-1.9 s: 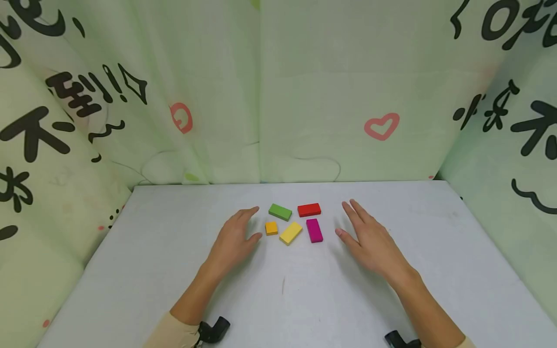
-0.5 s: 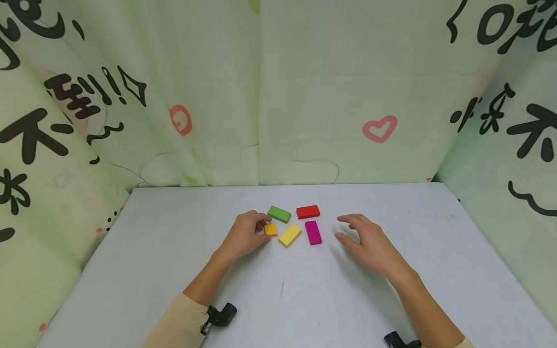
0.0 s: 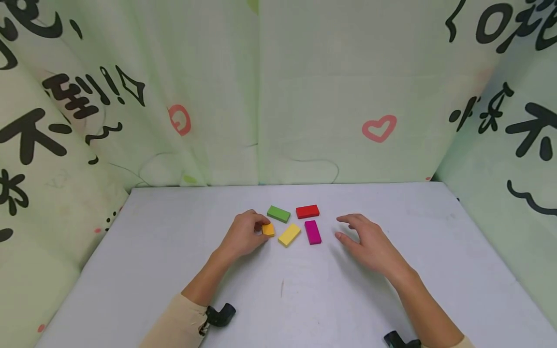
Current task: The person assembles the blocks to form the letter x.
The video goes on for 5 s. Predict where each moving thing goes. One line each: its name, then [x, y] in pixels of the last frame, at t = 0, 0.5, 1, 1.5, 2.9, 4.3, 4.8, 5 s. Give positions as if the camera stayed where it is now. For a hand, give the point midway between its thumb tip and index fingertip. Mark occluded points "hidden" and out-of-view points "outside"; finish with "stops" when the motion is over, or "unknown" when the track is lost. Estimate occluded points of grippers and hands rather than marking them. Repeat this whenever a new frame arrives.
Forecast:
small orange square block: [268, 230] [268, 232] [270, 240] [279, 253] [296, 271] stops
left hand: [277, 230] [276, 233] [278, 240] [287, 254] [304, 272] stops
right hand: [344, 226] [344, 227] [344, 227] [344, 227] [343, 228] [337, 229] [330, 230] [328, 230]

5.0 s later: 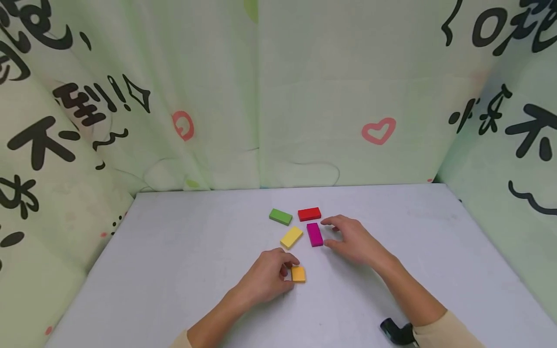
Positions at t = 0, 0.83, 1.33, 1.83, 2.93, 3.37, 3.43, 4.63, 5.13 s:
magenta rectangular block: [315, 234] [315, 234] [315, 234] [315, 234] [317, 238] [317, 240] [317, 240] [316, 250] [313, 253]
left hand: [304, 274] [299, 286] [300, 288] [300, 289] [301, 292] stops

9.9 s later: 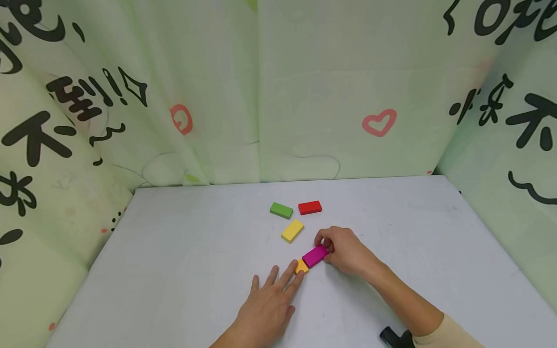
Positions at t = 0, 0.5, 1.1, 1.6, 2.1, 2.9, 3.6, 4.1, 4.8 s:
right hand: [326, 253] [326, 253] [326, 252] [326, 253] [326, 252] [327, 249] [323, 256] [316, 272] [319, 280]

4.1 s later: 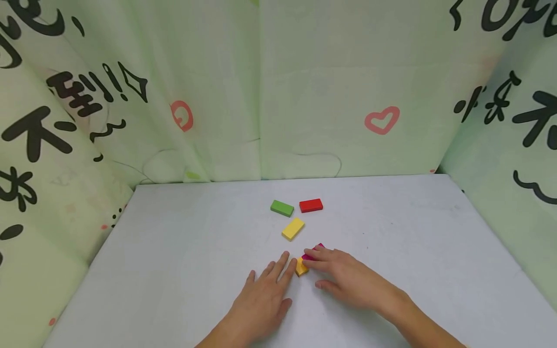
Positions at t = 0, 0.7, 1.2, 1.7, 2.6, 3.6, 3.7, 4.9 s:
left hand: [301, 280] [296, 274] [298, 277] [299, 281] [299, 281] [289, 245] [289, 240] [302, 228]

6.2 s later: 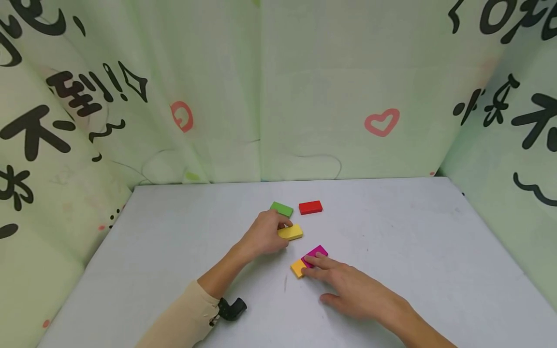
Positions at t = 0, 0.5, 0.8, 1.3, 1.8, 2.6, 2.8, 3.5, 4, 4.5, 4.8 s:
yellow rectangular block: [290, 233] [288, 237] [286, 241] [283, 246] [284, 250] stops
left hand: [297, 234] [294, 237] [292, 240] [290, 244] [291, 246] [294, 245] [294, 245] [295, 246] [294, 245] [291, 235] [291, 227]

